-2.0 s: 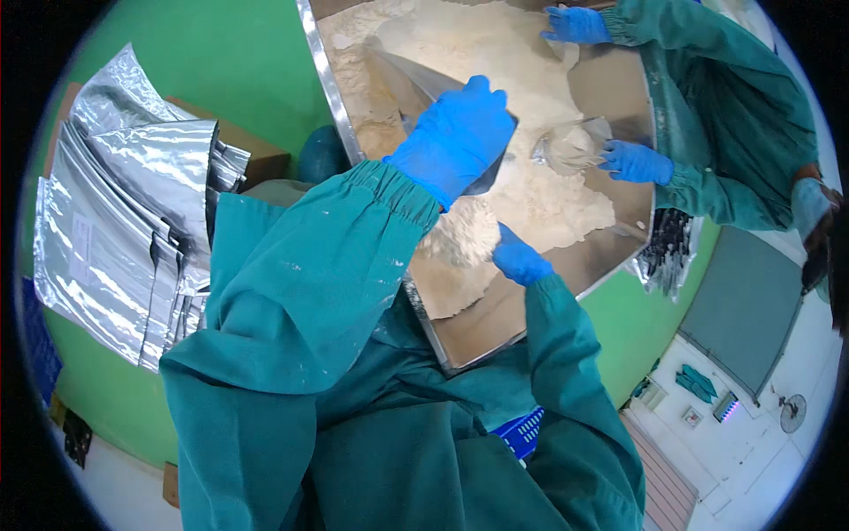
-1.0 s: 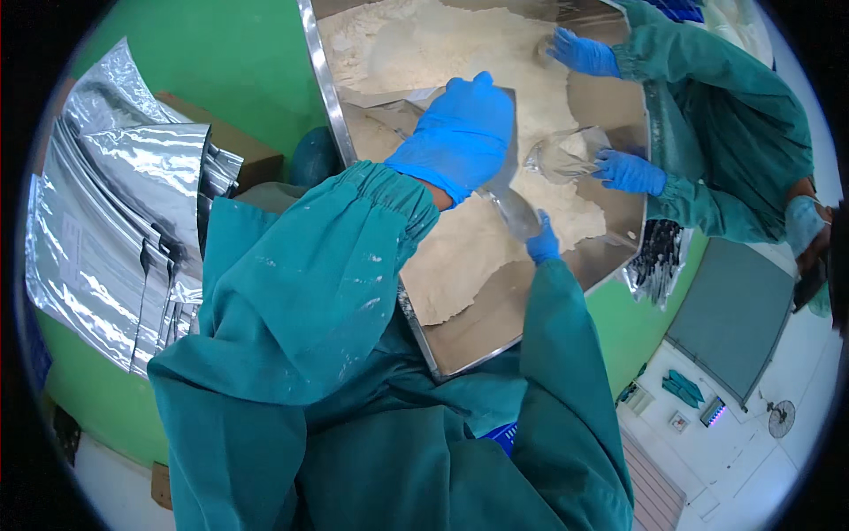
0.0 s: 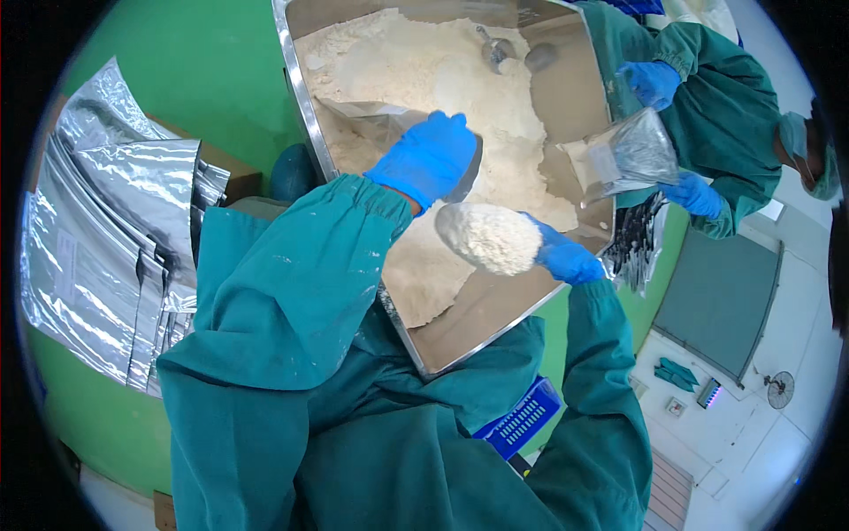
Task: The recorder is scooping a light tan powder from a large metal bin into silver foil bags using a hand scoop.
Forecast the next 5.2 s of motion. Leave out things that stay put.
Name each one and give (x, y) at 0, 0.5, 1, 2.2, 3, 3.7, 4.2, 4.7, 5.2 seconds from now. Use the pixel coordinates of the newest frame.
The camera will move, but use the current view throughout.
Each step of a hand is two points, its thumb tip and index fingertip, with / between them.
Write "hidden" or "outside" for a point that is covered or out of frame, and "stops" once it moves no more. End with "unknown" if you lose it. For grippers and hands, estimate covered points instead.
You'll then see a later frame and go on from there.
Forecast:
metal hand scoop: (488, 238) (523, 172) (464, 179) (544, 177) (406, 221) stops
silver foil bag: (378, 130) (393, 137) (474, 100) (479, 163) (461, 153) (507, 252) (574, 382) (526, 520) (439, 439)
left hand: (444, 156)/(456, 137) (455, 160)/(459, 143) (440, 105)/(455, 66) (465, 148)/(480, 127) (455, 153)/(476, 121) (468, 287)/(488, 279) (540, 387)/(554, 386) (505, 527)/(506, 520) (461, 425)/(467, 426)
right hand: (520, 251)/(509, 213) (555, 211)/(562, 167) (464, 195)/(478, 176) (569, 227)/(587, 175) (496, 196)/(483, 197) (559, 267)/(555, 267) (605, 378)/(606, 366) (548, 515)/(544, 511) (453, 440)/(451, 440)

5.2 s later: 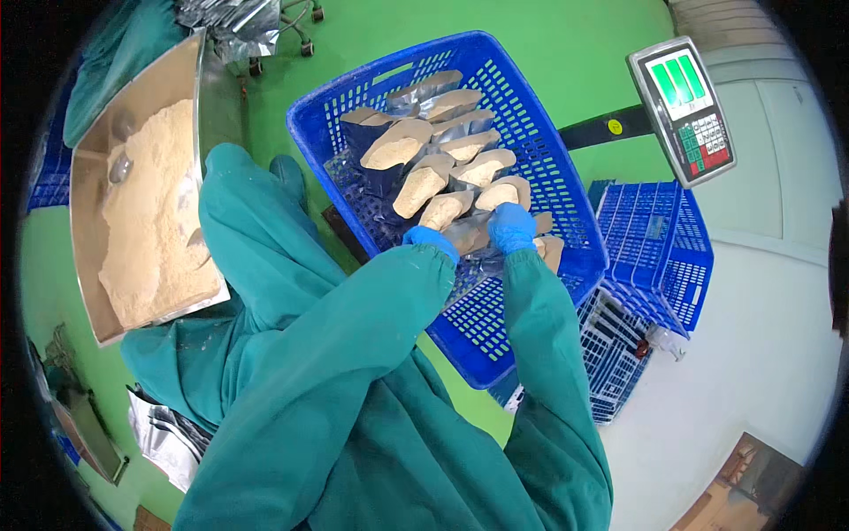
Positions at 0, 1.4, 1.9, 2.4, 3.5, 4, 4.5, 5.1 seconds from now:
metal hand scoop: (198, 244) (198, 244) (198, 244) (217, 235) (149, 217) (496, 237) (411, 192) (265, 128)
left hand: (456, 203)/(461, 195) (107, 271)/(118, 270) (112, 292)/(120, 285) (86, 303)/(92, 293) (99, 315)/(101, 304) (96, 297)/(99, 285) (92, 306)/(95, 292) (127, 348)/(129, 343)
right hand: (494, 217)/(499, 217) (389, 159)/(408, 153) (176, 285)/(171, 269) (229, 216)/(234, 207) (175, 191)/(181, 185) (538, 253)/(543, 240) (509, 224)/(508, 229) (318, 139)/(327, 128)

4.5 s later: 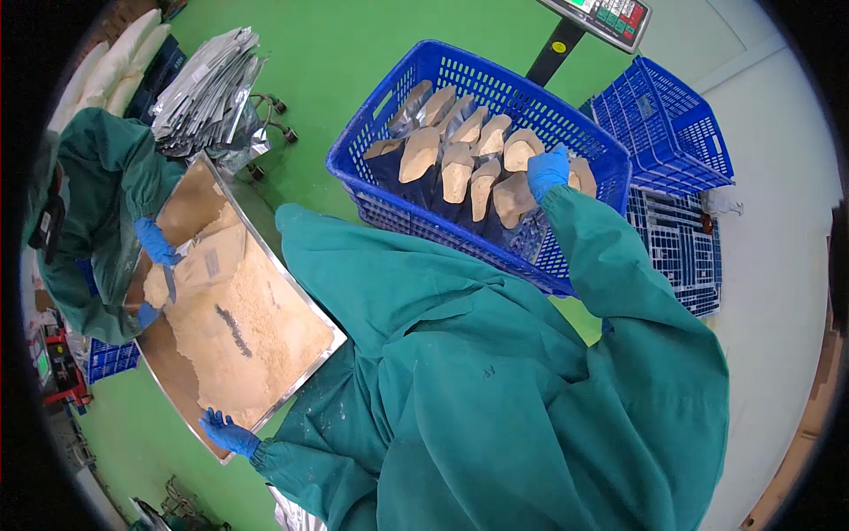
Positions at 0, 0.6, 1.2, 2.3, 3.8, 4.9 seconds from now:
metal hand scoop: (456, 173) (318, 176) (257, 339) (229, 339) (544, 201) (253, 295)
silver foil bag: hidden hidden (335, 527) outside (197, 405) (199, 381)
left hand: (204, 424)/(202, 413) (256, 444)/(256, 441) (354, 507)/(356, 508) outside (218, 441)/(196, 432) (209, 416)/(194, 410)
right hand: (536, 169)/(538, 174) (365, 165)/(366, 156) (264, 303)/(256, 299) (244, 301)/(238, 293) (573, 193)/(572, 194) (246, 268)/(243, 265)

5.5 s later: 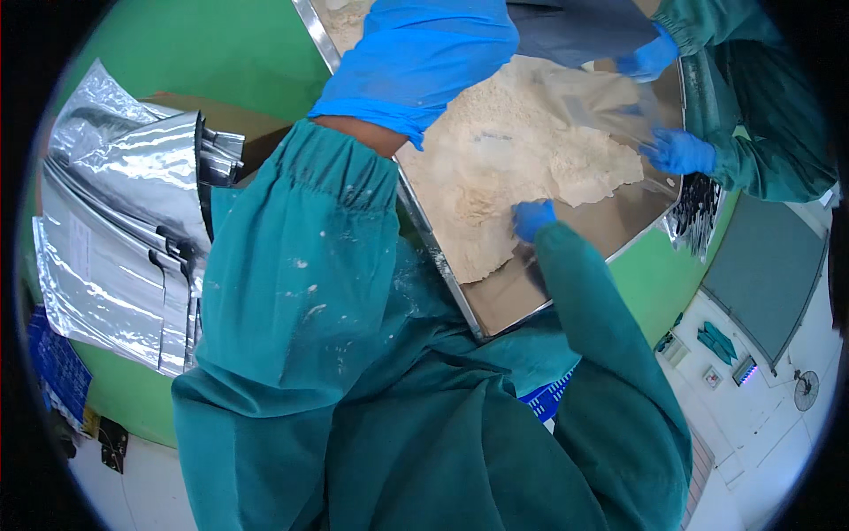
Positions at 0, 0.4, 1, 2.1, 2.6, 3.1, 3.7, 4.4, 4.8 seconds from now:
metal hand scoop: (496, 216) (487, 163) (398, 32) (428, 83) (374, 17) (555, 112) (546, 106) (525, 92) (555, 157)
silver foil bag: (570, 29) outside outside outside outside (554, 18) (465, 71) (409, 58) (464, 66)
left hand: outside outside outside outside outside outside (447, 57)/(471, 38) (474, 90)/(474, 77) (467, 58)/(473, 44)
right hand: (520, 224)/(518, 217) (522, 166)/(517, 142) (434, 54)/(412, 27) (465, 66)/(429, 49) (382, 23)/(378, 14) (568, 136)/(575, 112) (494, 205)/(487, 196) (547, 121)/(557, 90) (583, 173)/(584, 153)

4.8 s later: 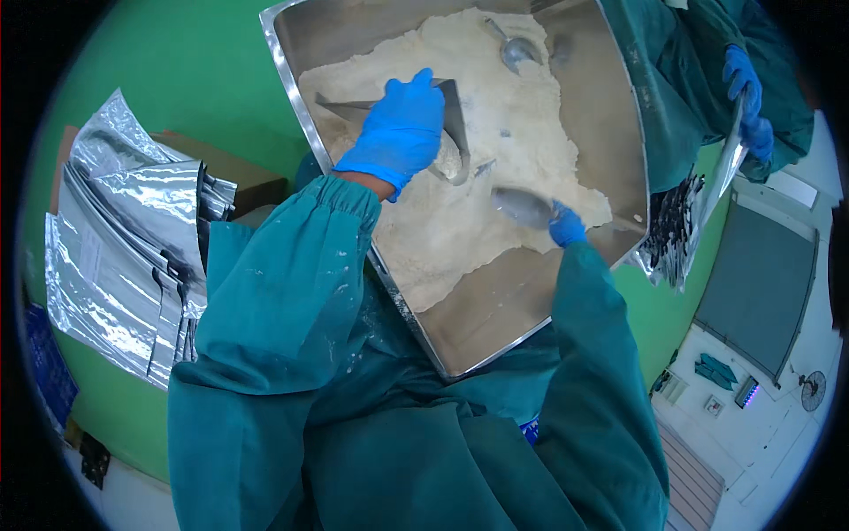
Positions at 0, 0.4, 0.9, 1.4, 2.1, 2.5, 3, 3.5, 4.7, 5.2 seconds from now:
metal hand scoop: (521, 206) (427, 240) (497, 189) (527, 176) (505, 229) (540, 197) (438, 241) (458, 277) hidden hidden
silver foil bag: (422, 126) (405, 129) (388, 122) (413, 127) (418, 134) (405, 137) (439, 149) (473, 182) (587, 491) (472, 500)
left hand: (424, 118)/(429, 105) (419, 131)/(435, 111) (446, 154)/(455, 137) (427, 126)/(434, 106) (431, 144)/(448, 117) (442, 149)/(456, 128) (451, 141)/(476, 88) (438, 165)/(485, 117) outside/(578, 530) (438, 502)/(437, 493)
right hand: (552, 218)/(552, 199) (446, 252)/(442, 236) (533, 214)/(535, 182) (559, 210)/(566, 180) (538, 255)/(533, 242) (565, 230)/(570, 213) (445, 255)/(455, 251) (519, 189)/(516, 184) (604, 512)/(606, 503) (490, 491)/(488, 490)

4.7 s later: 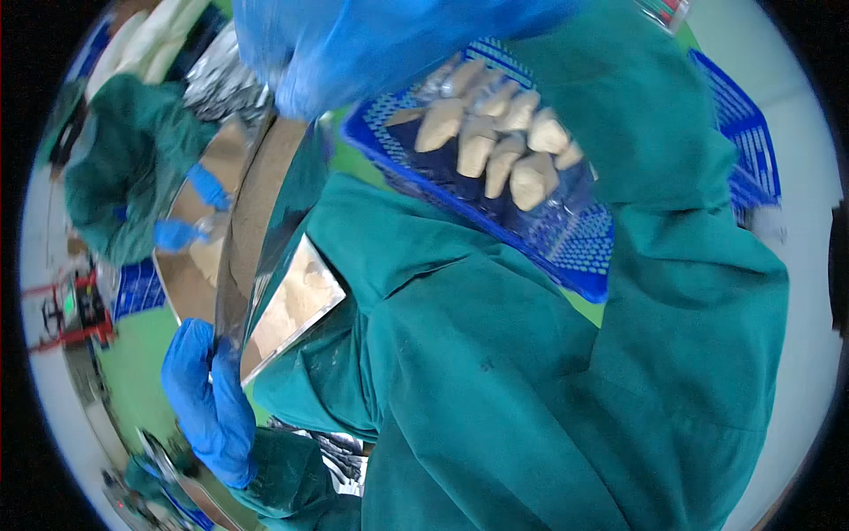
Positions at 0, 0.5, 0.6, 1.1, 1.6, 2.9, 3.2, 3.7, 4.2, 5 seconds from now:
silver foil bag: (533, 182) (533, 182) (533, 182) (533, 182) (533, 182) (533, 182) (532, 185) (497, 171) stops
silver foil bag: (265, 219) (595, 208) (578, 207) (560, 206) (560, 202) (565, 218) (573, 230) (540, 211) (537, 195) (539, 184)
left hand: (225, 342)/(216, 329) (584, 269)/(572, 264) (570, 256)/(561, 250) (485, 173)/(468, 173) (230, 370)/(230, 374) (285, 211)/(268, 192) (376, 114)/(353, 110) (381, 109)/(361, 111) (366, 111)/(345, 107) (214, 322)/(203, 307)
right hand: (292, 118)/(298, 107) (600, 163)/(604, 162) (584, 173)/(588, 172) (577, 184)/(578, 180) (560, 152)/(571, 151) (581, 224)/(571, 229) (564, 214)/(550, 212) (542, 189)/(528, 185) (547, 178)/(532, 172) (557, 171)/(564, 185)

